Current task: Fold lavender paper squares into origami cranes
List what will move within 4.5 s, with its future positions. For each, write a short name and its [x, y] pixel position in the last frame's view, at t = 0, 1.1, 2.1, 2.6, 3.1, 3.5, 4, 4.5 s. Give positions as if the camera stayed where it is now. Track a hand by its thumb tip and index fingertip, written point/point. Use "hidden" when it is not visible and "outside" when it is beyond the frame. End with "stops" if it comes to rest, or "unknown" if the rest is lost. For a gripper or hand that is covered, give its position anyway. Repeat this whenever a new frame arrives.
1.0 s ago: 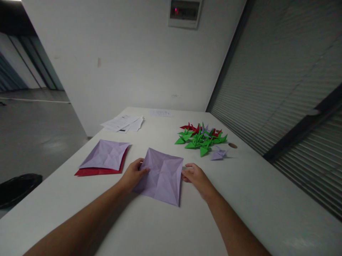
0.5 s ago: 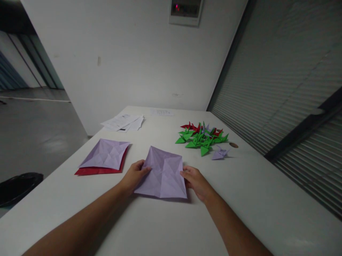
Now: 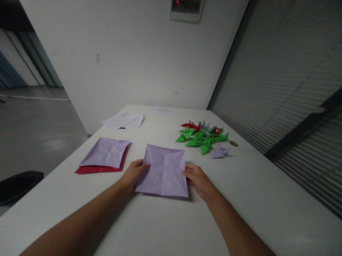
lavender origami paper: [163, 171] [163, 169] [167, 175] [167, 179] stops
left hand: [152, 165]/[152, 164] [151, 165]/[153, 164] [157, 177]/[155, 171] [159, 178]/[156, 177] [160, 179]/[161, 177] [160, 181]/[161, 181] stops
right hand: [180, 172]/[179, 169] [182, 171]/[178, 168] [173, 179]/[175, 169] [169, 187]/[173, 167] [168, 183]/[169, 179] [166, 183]/[165, 183] [167, 182]/[166, 185] [167, 184]/[166, 185]

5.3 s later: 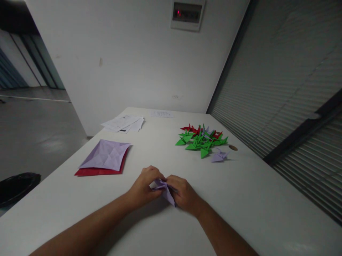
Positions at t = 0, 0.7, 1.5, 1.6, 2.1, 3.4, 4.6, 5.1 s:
lavender origami paper: [166, 189] [163, 187] [161, 183] [161, 184] [162, 183] [167, 177] [167, 174] [168, 173]
left hand: [161, 188]/[165, 182] [162, 179]/[159, 179] [159, 174]/[153, 171] [161, 176]/[154, 167] [158, 171]/[155, 171] [156, 171]/[151, 169] stops
right hand: [166, 189]/[162, 191] [168, 184]/[164, 181] [166, 186]/[169, 169] [167, 183]/[169, 169] [167, 181]/[170, 170] [176, 172]/[179, 168] [178, 174]/[179, 170] [180, 173]/[181, 169]

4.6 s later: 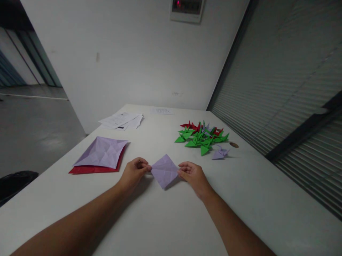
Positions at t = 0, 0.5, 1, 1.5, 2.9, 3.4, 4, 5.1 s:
lavender origami paper: [165, 171] [166, 171] [166, 171] [166, 169] [165, 170] [163, 177] stops
left hand: [153, 167]/[148, 165] [153, 168]/[148, 166] [153, 169]/[149, 168] [152, 166]/[146, 165] [151, 169]/[146, 165] [152, 169]/[148, 166] [163, 195]/[170, 196] [153, 190]/[161, 180]
right hand: [177, 171]/[179, 167] [179, 170]/[180, 166] [179, 170]/[182, 167] [180, 169]/[182, 164] [179, 171]/[182, 165] [173, 184]/[174, 171] [171, 192]/[171, 176] [169, 199]/[169, 174]

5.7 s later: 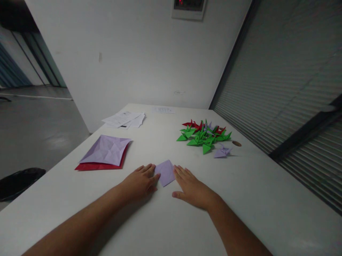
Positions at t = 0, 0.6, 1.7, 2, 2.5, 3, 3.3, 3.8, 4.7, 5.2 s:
lavender origami paper: [165, 173] [165, 171] [166, 178] [166, 180] [166, 179] [167, 180] [168, 181] [170, 183] stops
left hand: [155, 188]/[161, 175] [162, 197]/[169, 185] [153, 189]/[164, 179] [151, 187]/[165, 184] [154, 185]/[166, 183] [155, 190]/[166, 186] [156, 192]/[166, 187] [158, 193]/[166, 195] [155, 199]/[164, 200] [156, 198]/[163, 203]
right hand: [172, 194]/[172, 171] [172, 194]/[171, 171] [184, 182]/[169, 172] [182, 181]/[169, 175] [180, 181]/[170, 179] [179, 184]/[169, 180] [175, 182]/[169, 179] [174, 181]/[170, 173] [176, 180]/[178, 176] [177, 180]/[177, 174]

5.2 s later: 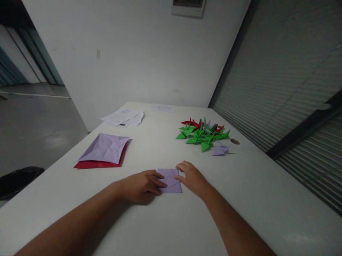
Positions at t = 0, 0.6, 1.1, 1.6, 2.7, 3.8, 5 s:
left hand: [155, 194]/[162, 199] [153, 194]/[162, 201] [155, 193]/[164, 198] [157, 196]/[170, 199] [162, 193]/[167, 183] [156, 181]/[159, 182] [160, 189]/[167, 182]
right hand: [176, 177]/[176, 171] [176, 176]/[177, 171] [177, 174]/[174, 173] [174, 179]/[168, 177] [173, 179]/[170, 176] [176, 175]/[173, 175] [172, 175]/[172, 165]

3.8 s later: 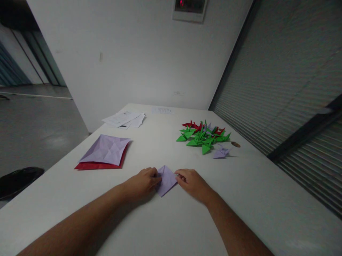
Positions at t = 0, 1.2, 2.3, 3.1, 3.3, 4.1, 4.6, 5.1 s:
left hand: [157, 184]/[160, 185] [161, 192]/[168, 185] [159, 191]/[165, 182] [160, 188]/[165, 182] [162, 183]/[165, 180] [162, 187]/[169, 176] stops
right hand: [177, 178]/[174, 178] [173, 178]/[173, 168] [171, 188]/[164, 182] [170, 190]/[165, 186] [170, 190]/[164, 189] [175, 193]/[165, 193] [177, 193]/[170, 195] [177, 192]/[175, 196]

